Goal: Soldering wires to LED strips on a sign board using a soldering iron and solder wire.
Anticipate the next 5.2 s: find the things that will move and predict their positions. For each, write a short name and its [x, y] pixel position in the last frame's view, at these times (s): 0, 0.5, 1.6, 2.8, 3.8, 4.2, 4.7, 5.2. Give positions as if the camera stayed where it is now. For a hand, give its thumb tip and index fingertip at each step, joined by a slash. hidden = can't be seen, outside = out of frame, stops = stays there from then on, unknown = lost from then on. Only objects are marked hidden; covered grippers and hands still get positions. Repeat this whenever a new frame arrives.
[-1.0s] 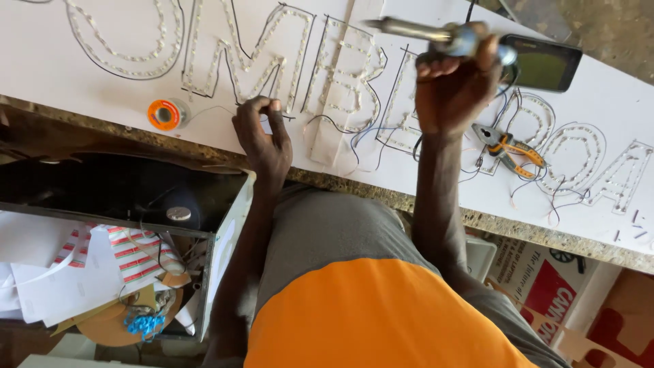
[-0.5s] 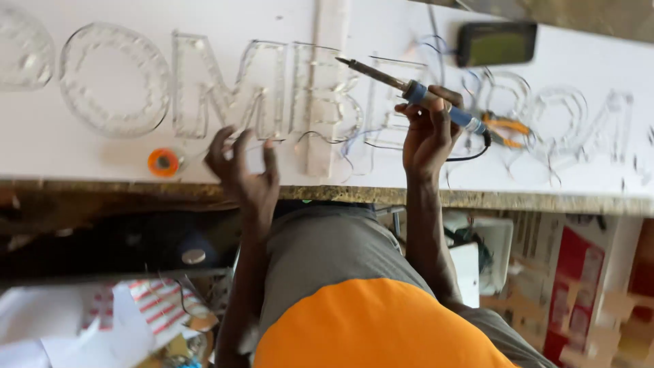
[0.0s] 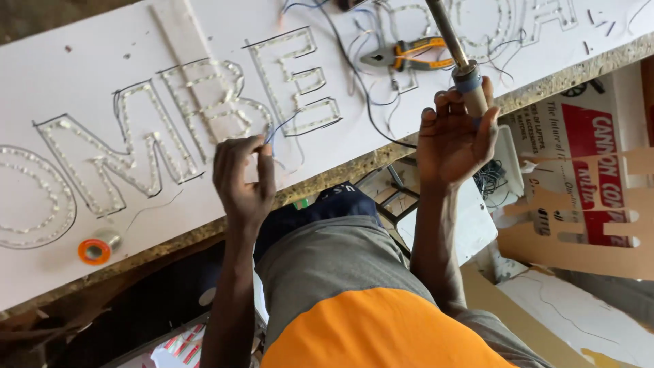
blue-handled soldering iron: [466, 77] [466, 57] [464, 39] [268, 73] [223, 104] stops
thin blue and black wire pair: [357, 49] [357, 49] [355, 11] [129, 167] [135, 159] stops
left hand: [266, 144]/[265, 136] [356, 95]/[370, 82] [360, 52]/[368, 43] [182, 180]/[181, 180] [179, 166]/[178, 169] [177, 164]/[177, 167] [178, 169]/[176, 168] [178, 171]/[176, 169]
right hand: [493, 112]/[480, 80] [495, 74]/[474, 59] [495, 60]/[475, 41] [303, 67]/[277, 68] [230, 80]/[230, 90] [229, 83]/[229, 91] [230, 84]/[232, 93] [235, 80]/[235, 90]

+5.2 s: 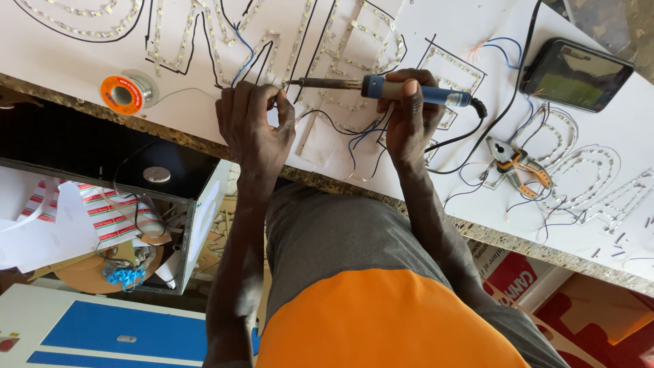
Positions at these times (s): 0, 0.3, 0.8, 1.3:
blue-handled soldering iron: [373, 87] [376, 84] [381, 82] [386, 77]
right hand: [411, 84]/[391, 80] [416, 83]/[394, 79] [422, 81]/[399, 77] [431, 78]/[404, 72]

